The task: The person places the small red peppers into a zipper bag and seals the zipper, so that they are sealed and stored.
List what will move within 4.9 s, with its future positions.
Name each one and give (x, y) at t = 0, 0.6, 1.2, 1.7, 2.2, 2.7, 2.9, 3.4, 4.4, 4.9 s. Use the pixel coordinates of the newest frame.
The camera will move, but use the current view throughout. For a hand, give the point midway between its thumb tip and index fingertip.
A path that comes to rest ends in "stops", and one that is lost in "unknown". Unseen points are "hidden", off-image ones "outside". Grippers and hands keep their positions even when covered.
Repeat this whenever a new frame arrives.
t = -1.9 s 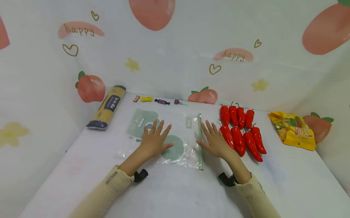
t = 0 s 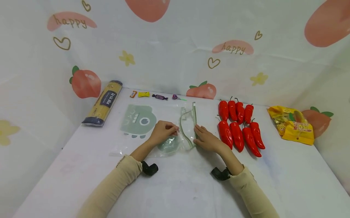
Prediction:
small red pepper: (225, 133) (224, 135) (218, 139) (202, 127) (185, 132) (182, 134) stops
small red pepper: (237, 136) (237, 136) (237, 136) (237, 136) (237, 136) (237, 136) (237, 136) (236, 137) (213, 119) (189, 125)
right hand: (193, 135) (219, 118) (214, 125) (215, 118) (197, 128) (211, 121) (232, 118) (237, 123) (225, 112) (199, 122)

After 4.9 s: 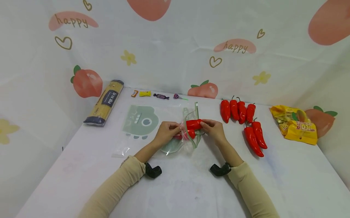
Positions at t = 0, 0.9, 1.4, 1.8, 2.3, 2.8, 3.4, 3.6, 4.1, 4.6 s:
small red pepper: (253, 141) (252, 141) (251, 142) (235, 132) (209, 117) (186, 120) (180, 118) stops
small red pepper: (259, 134) (259, 134) (259, 134) (259, 134) (259, 134) (259, 134) (259, 134) (259, 134) (256, 135) (249, 128)
right hand: (200, 121) (250, 121) (247, 127) unknown

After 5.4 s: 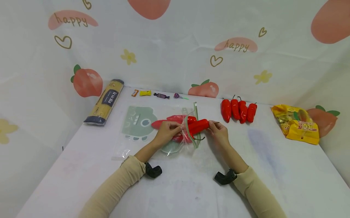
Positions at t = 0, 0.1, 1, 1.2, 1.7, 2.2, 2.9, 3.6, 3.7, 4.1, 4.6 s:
small red pepper: (197, 127) (192, 128) (187, 130) stops
small red pepper: (226, 110) (226, 110) (226, 110) (224, 110) (220, 110) (217, 110) (196, 117) (183, 117) stops
small red pepper: (235, 109) (235, 109) (235, 109) (235, 109) (235, 109) (235, 109) (235, 109) (235, 109) (235, 109) (232, 109) (228, 108)
right hand: (208, 122) (204, 124) (228, 98) (228, 99) (222, 102) (226, 99) (208, 112) (204, 107) (212, 103) (238, 97) (232, 103)

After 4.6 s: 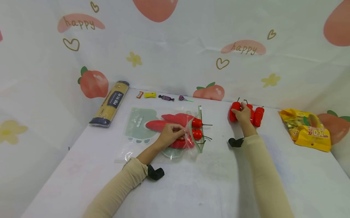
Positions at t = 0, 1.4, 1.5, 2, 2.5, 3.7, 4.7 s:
small red pepper: (234, 112) (202, 128) (196, 129) (191, 131) stops
small red pepper: (250, 111) (250, 111) (250, 111) (250, 111) (248, 116) (237, 118) (205, 128)
right hand: (238, 106) (213, 124) (208, 125) (215, 117) (254, 100) (242, 106) (217, 123)

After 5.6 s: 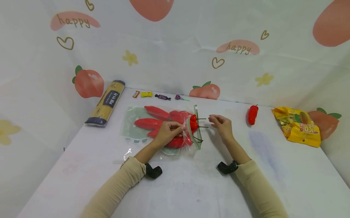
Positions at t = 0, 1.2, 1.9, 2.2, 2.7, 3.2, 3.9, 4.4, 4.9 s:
clear zipper bag with green print: (160, 133) (161, 133) (161, 132) (160, 133) (160, 132) (159, 132) (159, 132) (164, 133) (192, 116)
small red pepper: (253, 114) (249, 113) (229, 111) (213, 125) (207, 133) (186, 139) (185, 140) (185, 140) hidden
left hand: (184, 128) (184, 130) (184, 129) (185, 129) (184, 128) (183, 126) (184, 127) (188, 133) (184, 75)
right hand: (210, 116) (252, 110) (240, 104) (223, 117) (220, 128) (198, 137) (205, 131) (195, 123) (199, 89)

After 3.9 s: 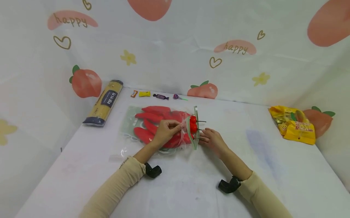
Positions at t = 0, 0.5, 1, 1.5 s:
clear zipper bag with green print: (158, 131) (162, 132) (191, 116) (202, 98)
left hand: (183, 127) (186, 132) (182, 75) (171, 61)
right hand: (203, 130) (194, 123) (198, 89) (223, 66)

